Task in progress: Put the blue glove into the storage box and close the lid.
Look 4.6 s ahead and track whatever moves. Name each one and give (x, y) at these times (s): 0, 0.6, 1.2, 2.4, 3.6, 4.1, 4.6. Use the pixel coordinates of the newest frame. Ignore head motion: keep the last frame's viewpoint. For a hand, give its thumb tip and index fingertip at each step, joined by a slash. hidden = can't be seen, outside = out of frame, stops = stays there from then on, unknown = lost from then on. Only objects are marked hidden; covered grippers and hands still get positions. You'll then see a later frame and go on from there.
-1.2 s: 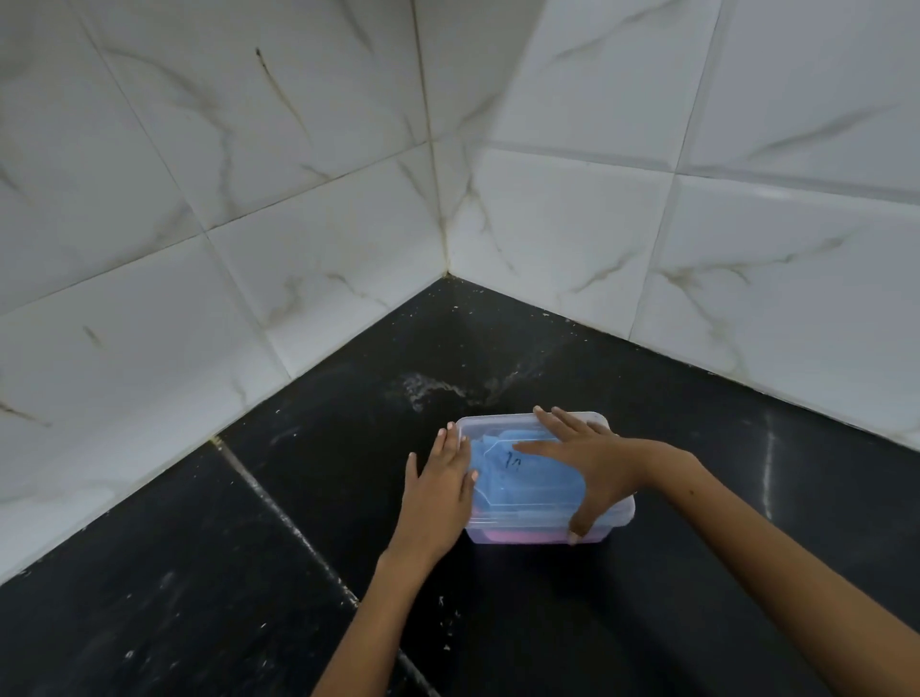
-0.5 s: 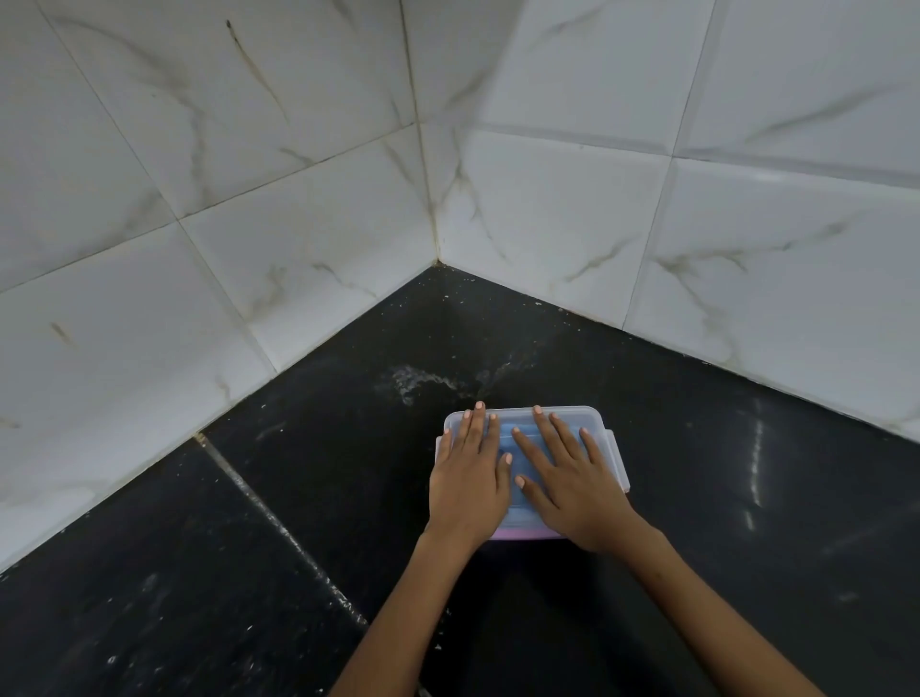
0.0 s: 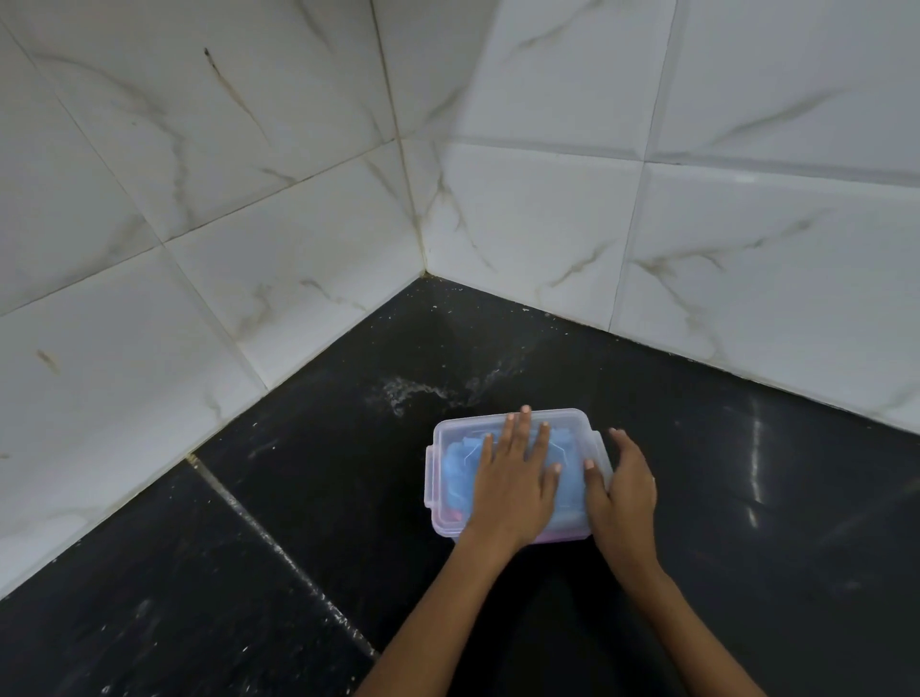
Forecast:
left hand: (551, 458)/(542, 412) (569, 452)/(568, 409) (571, 449)/(570, 407) (447, 469)/(418, 455) (444, 465)/(416, 436) (439, 465)/(435, 417) (490, 474)/(476, 430)
right hand: (588, 463)/(610, 431) (584, 456)/(615, 428) (598, 453)/(618, 420) (470, 441)/(480, 397) (467, 442)/(476, 397) (475, 439)/(479, 399) (551, 476)/(565, 420)

